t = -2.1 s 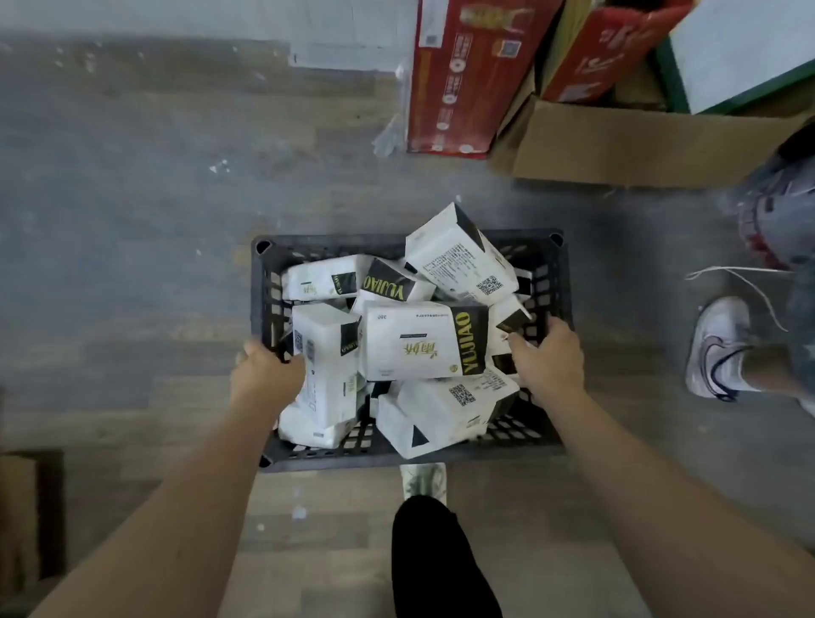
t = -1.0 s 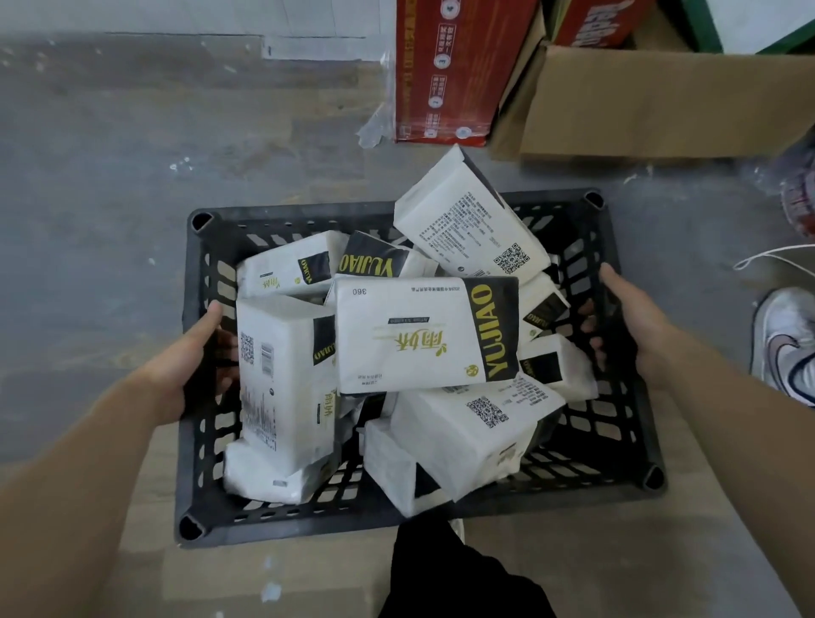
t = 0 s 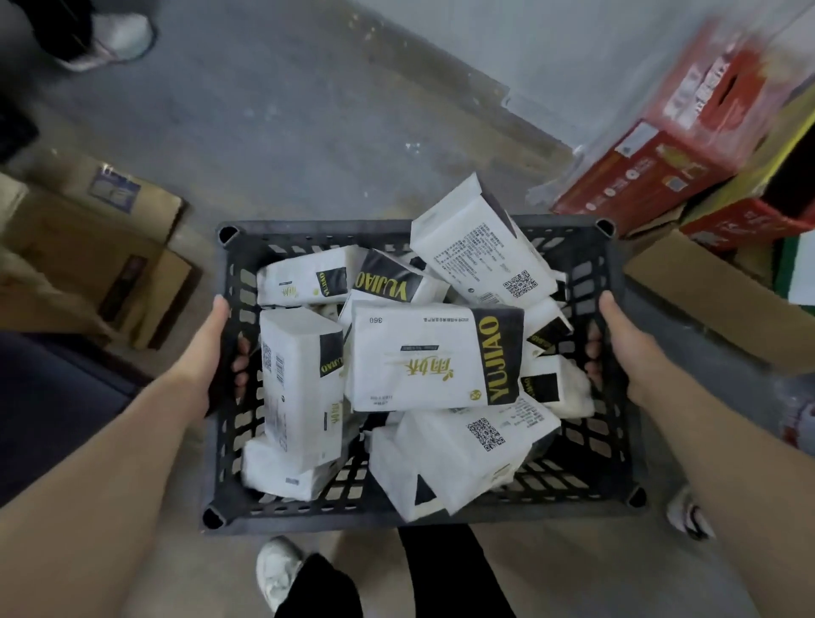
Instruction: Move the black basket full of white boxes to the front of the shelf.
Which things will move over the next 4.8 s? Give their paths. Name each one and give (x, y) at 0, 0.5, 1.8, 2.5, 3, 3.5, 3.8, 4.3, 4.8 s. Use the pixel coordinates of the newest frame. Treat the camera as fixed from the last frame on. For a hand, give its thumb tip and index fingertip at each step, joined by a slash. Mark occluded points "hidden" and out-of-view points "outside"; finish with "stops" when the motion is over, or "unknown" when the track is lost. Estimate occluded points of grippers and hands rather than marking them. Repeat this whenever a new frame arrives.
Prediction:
black plastic basket: (423, 370) outside hidden hidden hidden hidden hidden hidden hidden
left hand: (227, 295)/(241, 355) outside unknown
right hand: (598, 290)/(590, 336) (318, 300)/(356, 374) unknown

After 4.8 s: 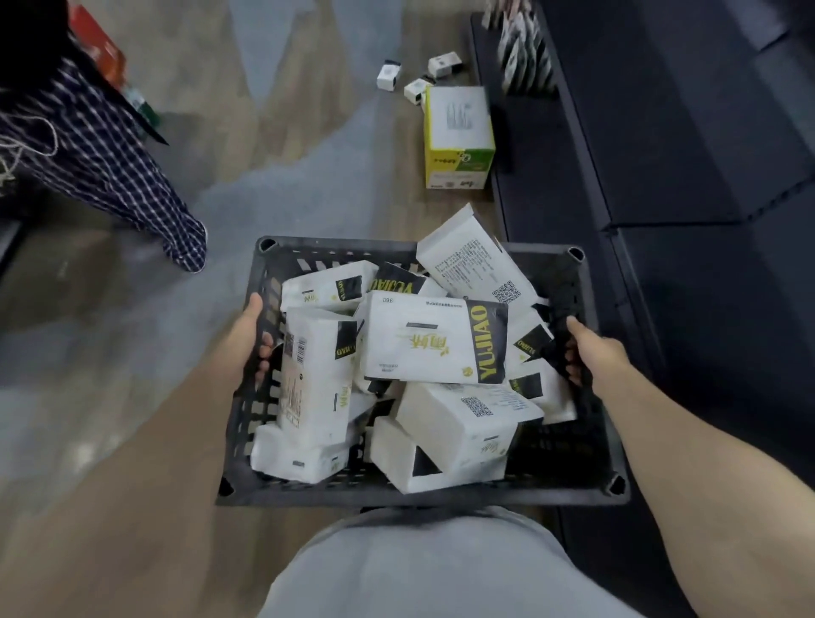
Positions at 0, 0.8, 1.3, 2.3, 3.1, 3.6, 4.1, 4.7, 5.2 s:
black plastic basket: (422, 370) (406, 134) (394, 47) outside outside (465, 3) (469, 49) (467, 62) (469, 62)
left hand: (261, 291)/(267, 342) (288, 68)/(292, 101) outside/(295, 22) outside outside outside (492, 1)/(476, 10) (489, 17)/(474, 23) (489, 17)/(474, 25)
right hand: (563, 318)/(566, 346) (509, 105)/(510, 124) (485, 18)/(486, 36) outside outside/(500, 6) (501, 40)/(486, 46) (500, 86)/(486, 92) (496, 100)/(483, 105) (497, 98)/(485, 103)

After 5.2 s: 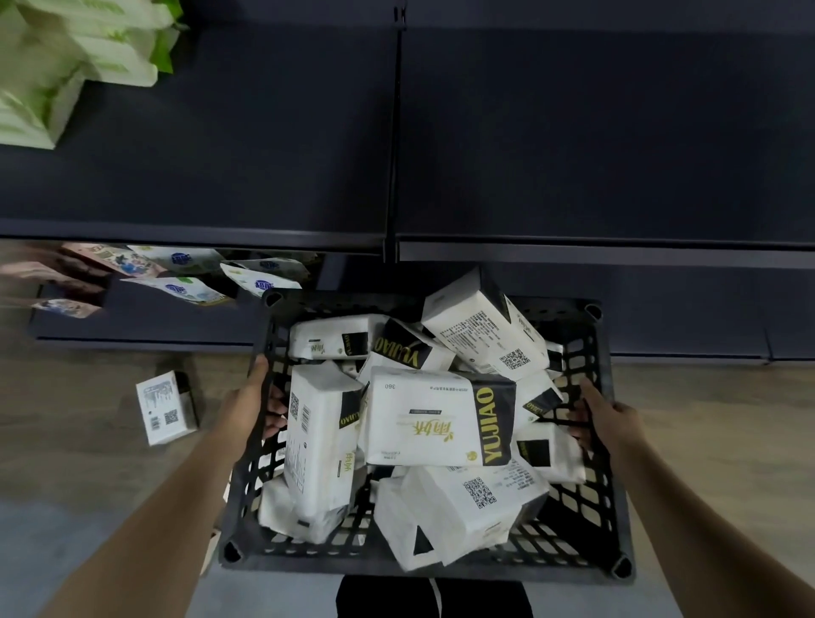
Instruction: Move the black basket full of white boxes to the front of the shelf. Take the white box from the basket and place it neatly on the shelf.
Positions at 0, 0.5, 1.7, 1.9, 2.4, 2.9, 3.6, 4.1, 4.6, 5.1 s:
black plastic basket: (430, 433) (429, 439) (464, 307) stops
white YUJIAO tissue box: (439, 418) (439, 418) (428, 405) (428, 404) (422, 405) (399, 359) (310, 135) outside outside outside
left hand: (262, 355)/(281, 400) (257, 362)/(242, 385) (380, 456)/(423, 361) (399, 448)/(460, 371) (416, 430)/(480, 362) (387, 432)/(476, 304) unknown
right hand: (576, 382)/(574, 410) (575, 390)/(581, 417) (518, 500)/(540, 449) (522, 498)/(541, 447) (543, 504)/(557, 456) (567, 463)/(577, 380) (804, 236)/outside unknown

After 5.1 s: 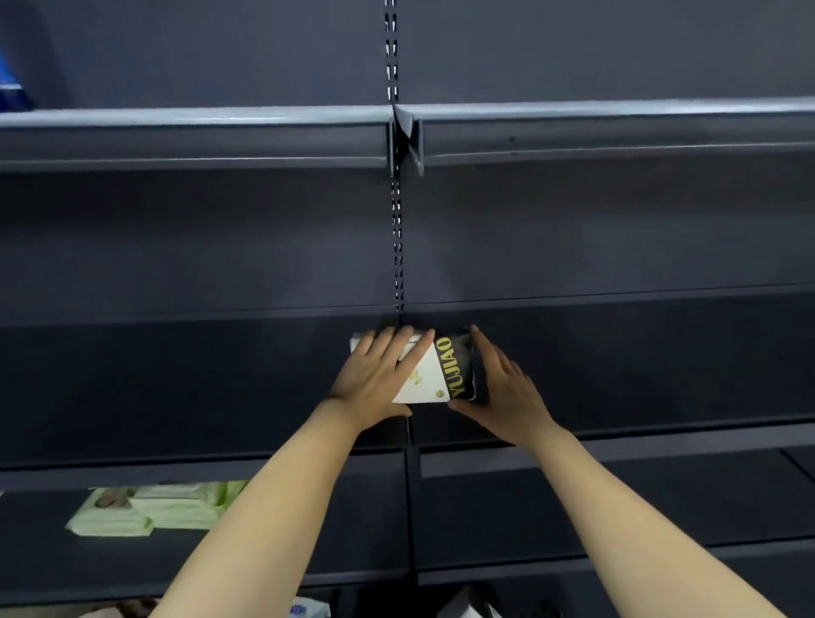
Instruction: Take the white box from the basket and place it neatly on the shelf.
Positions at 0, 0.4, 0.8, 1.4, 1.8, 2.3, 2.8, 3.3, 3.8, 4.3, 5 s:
white YUJIAO tissue box: (414, 367) (413, 373) (414, 380) (414, 382) (435, 385) (426, 368) (423, 383) (429, 383) (393, 349) (388, 339) (375, 305)
left hand: (402, 435)/(415, 333) (401, 374)/(400, 309) (429, 378)/(421, 324) (429, 360)/(399, 330) (436, 335)/(373, 312) (408, 310)/(353, 319) (418, 400)/(392, 331) (417, 404)/(415, 325) (372, 401)/(372, 316) (354, 381)/(362, 322) (331, 314)/(352, 279)
right hand: (446, 400)/(474, 322) (449, 397)/(471, 336) (457, 403)/(480, 343) (452, 399)/(471, 362) (450, 338)/(440, 354) (434, 385)/(429, 345) (436, 402)/(438, 369) (435, 402)/(428, 326) (408, 401)/(408, 324) (414, 358)/(396, 312) (401, 339)/(394, 294)

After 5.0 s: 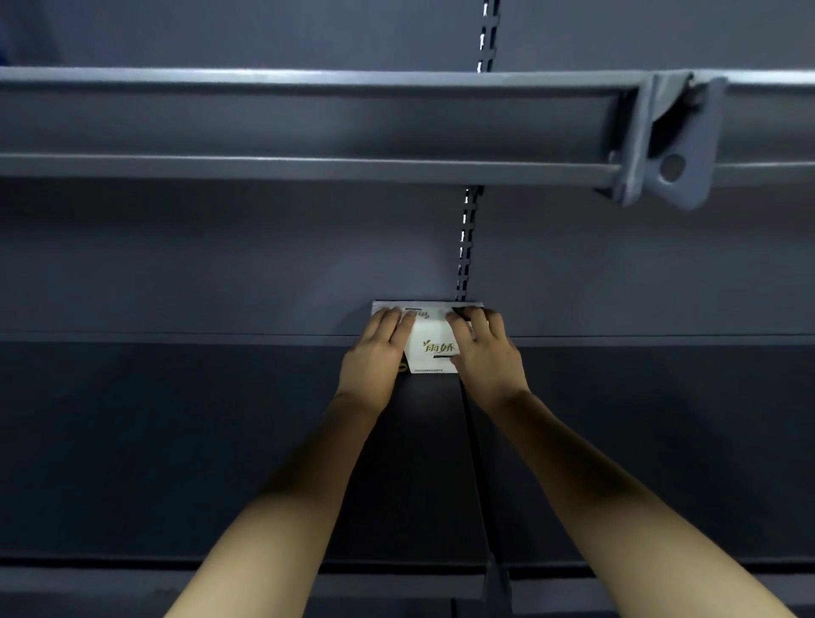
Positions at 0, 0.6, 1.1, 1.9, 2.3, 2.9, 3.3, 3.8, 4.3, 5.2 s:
white YUJIAO tissue box: (428, 338) (429, 334) (427, 319) stops
left hand: (378, 353)/(406, 309) (408, 369)/(407, 305) (431, 488)/(419, 408) outside outside outside outside outside outside outside
right hand: (461, 385)/(457, 329) (455, 358)/(455, 304) (458, 499)/(459, 440) outside outside outside outside outside outside outside

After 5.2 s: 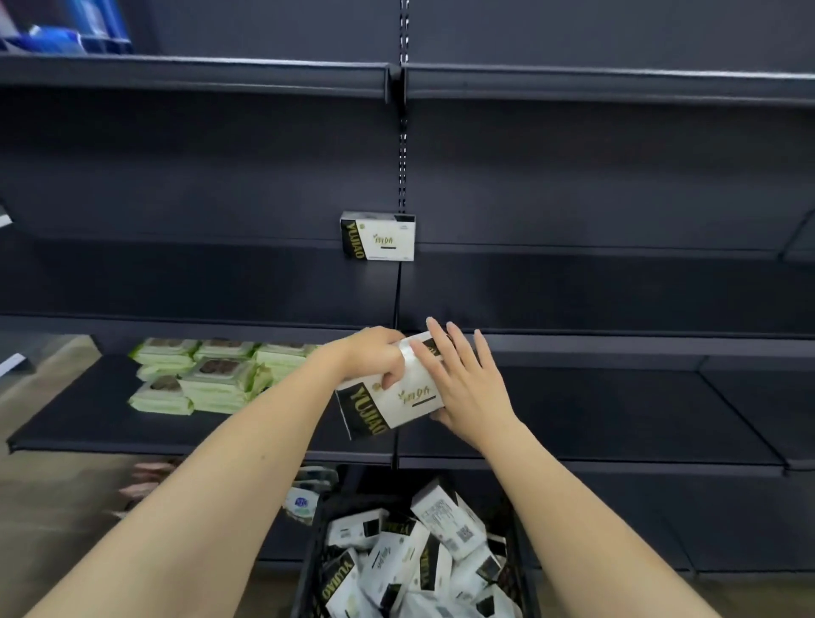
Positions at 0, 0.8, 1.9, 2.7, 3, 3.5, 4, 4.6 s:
white YUJIAO tissue box: (392, 389) (381, 291) (382, 270) (386, 256) stops
left hand: (390, 387)/(405, 372) (355, 314)/(358, 235) (343, 288)/(356, 247) (348, 259)/(360, 227) (359, 255)/(357, 210) (363, 293)/(348, 259) (377, 396)/(362, 354) (410, 528)/(400, 483)
right hand: (431, 423)/(420, 340) (403, 320)/(413, 267) (396, 278)/(394, 242) (395, 259)/(392, 224) (395, 259)/(391, 219) (390, 305)/(393, 273) (429, 414)/(427, 372) (460, 520)/(455, 478)

